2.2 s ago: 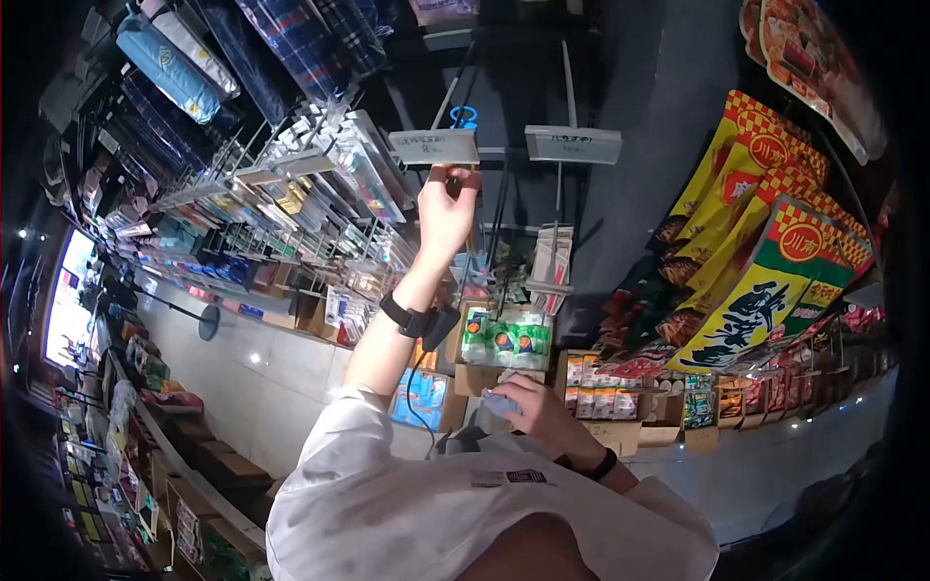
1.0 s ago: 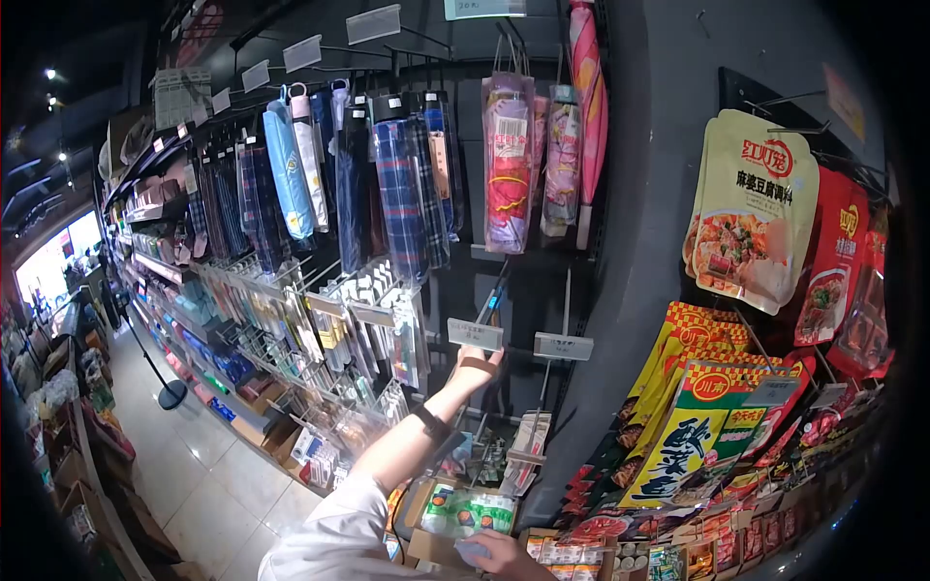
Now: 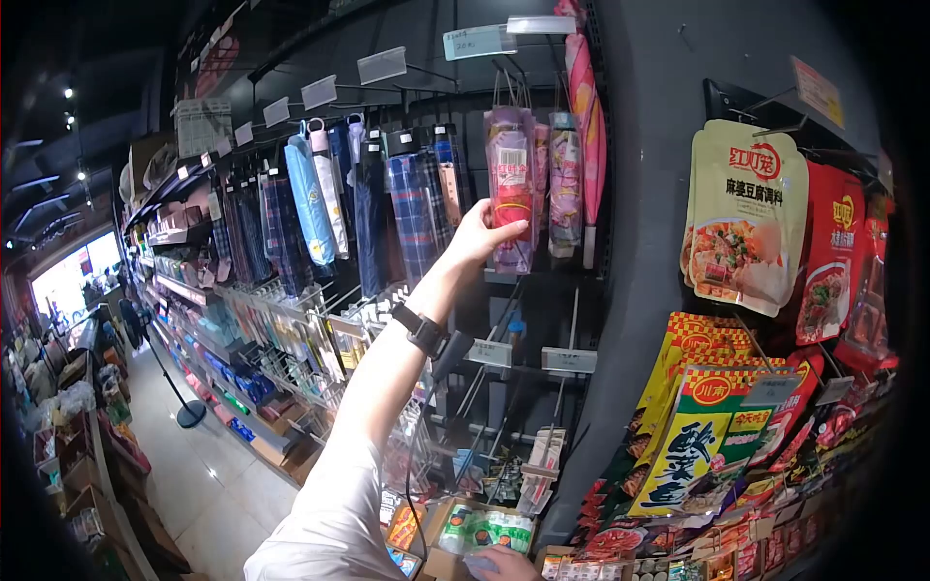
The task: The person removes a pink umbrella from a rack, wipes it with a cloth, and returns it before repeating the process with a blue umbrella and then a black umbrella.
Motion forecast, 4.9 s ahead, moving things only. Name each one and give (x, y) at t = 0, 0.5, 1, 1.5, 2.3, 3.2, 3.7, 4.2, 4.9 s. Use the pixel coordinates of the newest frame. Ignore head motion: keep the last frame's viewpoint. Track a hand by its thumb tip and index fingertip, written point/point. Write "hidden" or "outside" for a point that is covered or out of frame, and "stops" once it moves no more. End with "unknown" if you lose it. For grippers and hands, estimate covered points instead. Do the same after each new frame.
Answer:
pink and purple packaged umbrella: (510, 189) (511, 187) (475, 241) (426, 411) (408, 526) (401, 562) (376, 568) (369, 539) (375, 557)
light blue-grey cloth: (481, 565) (482, 569) (476, 566) (471, 532) (346, 542) (408, 562) (392, 549) (337, 578) (354, 575)
left hand: (527, 225)/(512, 205) (528, 222)/(517, 202) (486, 292)/(479, 267) (407, 462)/(401, 437) (354, 579)/(356, 554) outside/(370, 570) outside/(351, 574) (328, 540)/(353, 547) (338, 571)/(352, 569)
right hand: (475, 570)/(471, 560) (478, 576)/(473, 564) (474, 574)/(471, 558) (492, 536)/(491, 519) (350, 568)/(328, 548) (408, 568)/(407, 556) (396, 562)/(386, 545) outside outside/(353, 555)

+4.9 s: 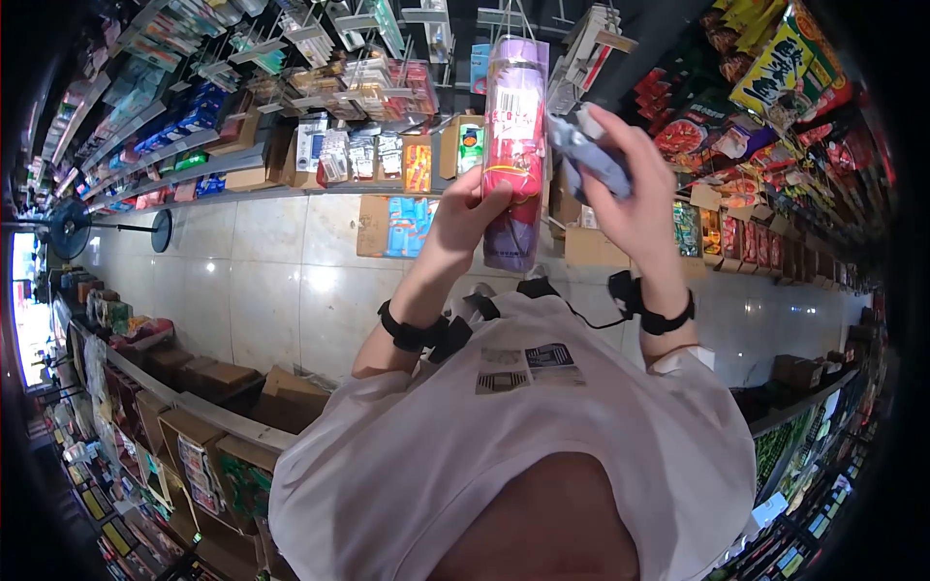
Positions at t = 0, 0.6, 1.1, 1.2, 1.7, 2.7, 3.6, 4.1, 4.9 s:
pink and purple packaged umbrella: (514, 154) (490, 161) (501, 167) (503, 166) (512, 169) (513, 169) (522, 172) (545, 177) (502, 128)
light blue-grey cloth: (586, 154) (732, 312) (724, 309) (705, 326) (647, 385) (656, 302) (575, 164) (604, 89) (550, 208)
left hand: (510, 182)/(517, 174) (484, 193)/(490, 179) (493, 196)/(501, 182) (493, 195)/(501, 183) (501, 196)/(506, 190) (503, 199)/(507, 189) (523, 209)/(520, 192) (535, 222)/(528, 192) (495, 157)/(516, 151)
right hand: (598, 173)/(591, 111) (676, 454)/(738, 461) (658, 415)/(709, 401) (654, 423)/(703, 412) (660, 445)/(701, 431) (642, 382)/(669, 341) (569, 221)/(579, 156) (603, 109)/(609, 85) (550, 222)/(554, 198)

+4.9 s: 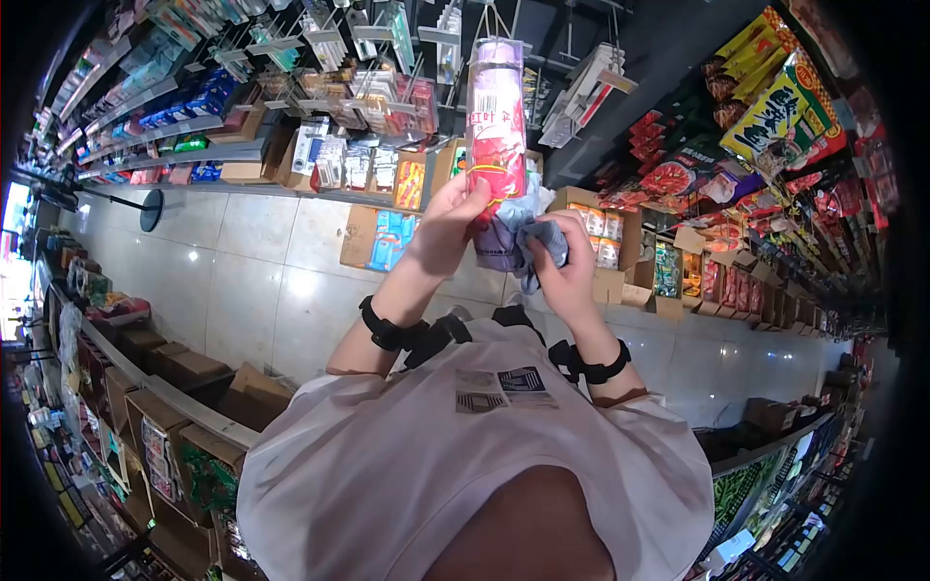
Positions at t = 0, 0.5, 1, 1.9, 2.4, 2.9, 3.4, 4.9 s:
pink and purple packaged umbrella: (497, 153) (472, 144) (483, 141) (544, 246) (570, 209) (622, 201) outside hidden
light blue-grey cloth: (533, 232) (539, 247) (536, 259) (601, 212) (567, 263) (642, 238) (679, 200) (690, 198)
left hand: (487, 179)/(507, 175) (468, 167)/(482, 150) (470, 173)/(494, 147) (527, 297)/(547, 247) (539, 257)/(542, 190) (593, 266)/(599, 218) (715, 26)/(704, 3) unknown
right hand: (531, 246)/(538, 224) (536, 254)/(543, 236) (539, 266)/(547, 246) (592, 214)/(604, 202) (556, 255)/(565, 220) (622, 229)/(620, 205) (682, 199)/(679, 191) (694, 196)/(689, 189)

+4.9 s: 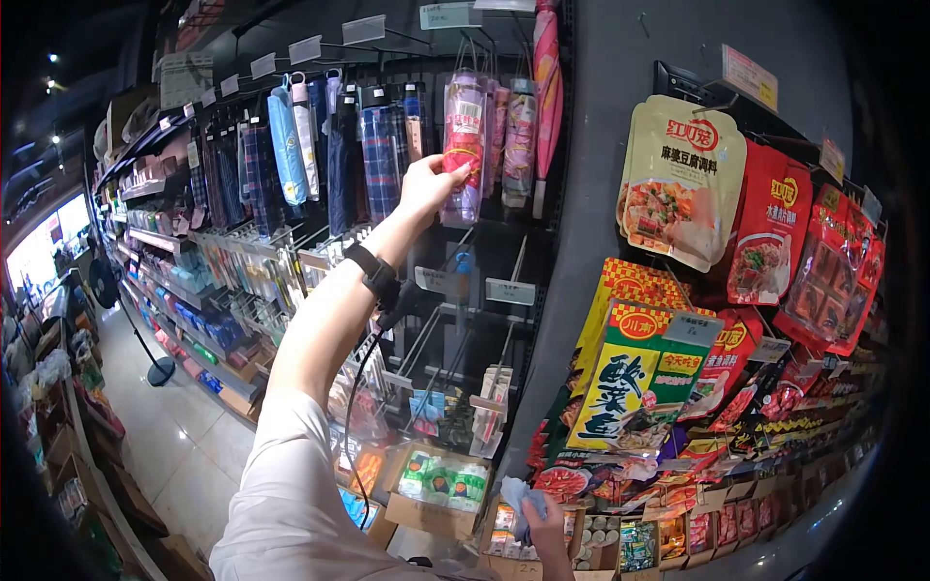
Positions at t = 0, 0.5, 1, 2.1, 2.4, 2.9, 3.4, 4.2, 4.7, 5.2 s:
blue plaid umbrella: (382, 160) (382, 160) (382, 160) (382, 160) (382, 160) (382, 160) (382, 160) (380, 157) (379, 157) (360, 153)
light blue-grey cloth: (523, 504) (520, 504) (517, 508) (503, 513) (499, 516) (497, 518) (503, 525) (462, 517) (384, 508) (327, 495)
left hand: (469, 167)/(464, 164) (476, 161)/(471, 160) (471, 165)/(462, 152) (474, 170)/(467, 160) (475, 168)/(468, 158) (474, 157)/(472, 153) (479, 155)/(467, 152) (398, 184)/(357, 170) (379, 176)/(366, 166) (357, 167)/(350, 162)
right hand: (525, 502)/(525, 496) (523, 503)/(524, 498) (519, 505)/(518, 500) (505, 512)/(508, 506) (501, 514)/(503, 509) (499, 517)/(499, 512) (506, 522)/(506, 518) (460, 513)/(461, 511) (377, 509)/(387, 497) (322, 490)/(330, 491)

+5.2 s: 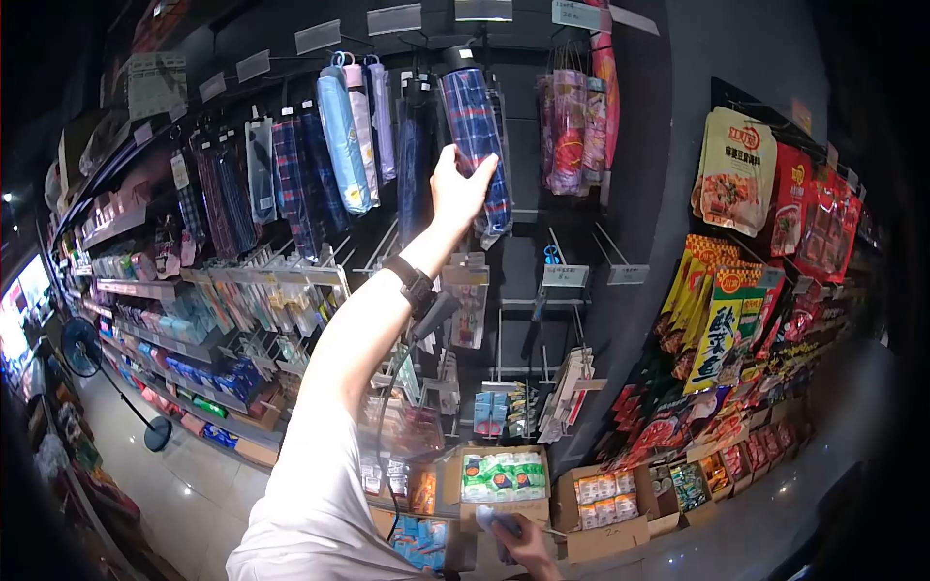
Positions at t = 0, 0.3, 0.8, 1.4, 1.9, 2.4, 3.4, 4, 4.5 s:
blue plaid umbrella: (477, 145) (474, 138) (461, 413) (480, 496) (485, 497) (475, 486) (471, 500) (473, 512) (478, 515)
light blue-grey cloth: (498, 529) (502, 528) (542, 494) (530, 432) (530, 465) (548, 481) (547, 477) (541, 482) (514, 498)
left hand: (492, 160)/(473, 154) (493, 160)/(475, 151) (455, 426)/(470, 415) (455, 518)/(475, 502) (457, 543)/(477, 505) (462, 521)/(452, 485) (453, 527)/(446, 494) (450, 531)/(451, 498) (460, 534)/(458, 502)
right hand: (495, 526)/(497, 523) (497, 524)/(499, 521) (542, 497)/(554, 482) (520, 431)/(531, 421) (527, 457)/(536, 446) (558, 480)/(572, 464) (552, 473)/(556, 458) (555, 470)/(553, 464) (518, 496)/(520, 483)

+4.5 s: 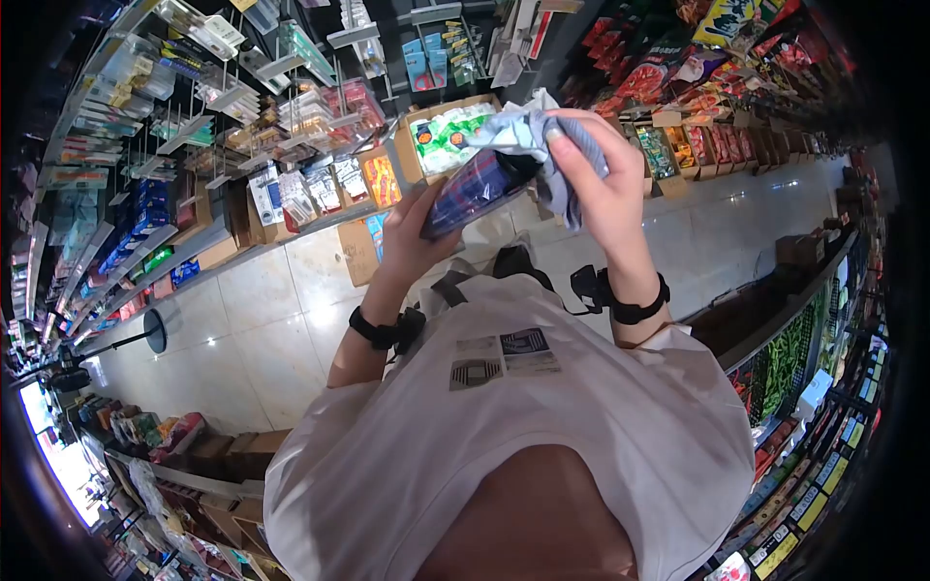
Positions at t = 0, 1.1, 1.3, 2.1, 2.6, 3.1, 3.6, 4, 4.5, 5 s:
blue plaid umbrella: (474, 190) (479, 208) (474, 193) (493, 198) (448, 196) (461, 190) (472, 179) (478, 181) (456, 184) (470, 205)
light blue-grey cloth: (543, 150) (568, 178) (582, 168) (578, 160) (575, 153) (547, 152) (565, 154) (566, 170) (581, 166) (552, 159)
left hand: (459, 226)/(439, 179) (467, 246)/(446, 197) (467, 238)/(437, 190) (484, 246)/(466, 200) (447, 246)/(446, 209) (454, 243)/(448, 197) (459, 223)/(439, 172) (464, 229)/(442, 170) (439, 219)/(439, 172) (466, 236)/(452, 189)
right hand: (549, 145)/(545, 122) (574, 161)/(566, 148) (586, 142)/(579, 137) (579, 145)/(576, 131) (575, 140)/(576, 133) (541, 143)/(537, 113) (572, 156)/(558, 131) (573, 168)/(556, 127) (589, 168)/(583, 130) (555, 158)/(555, 134)

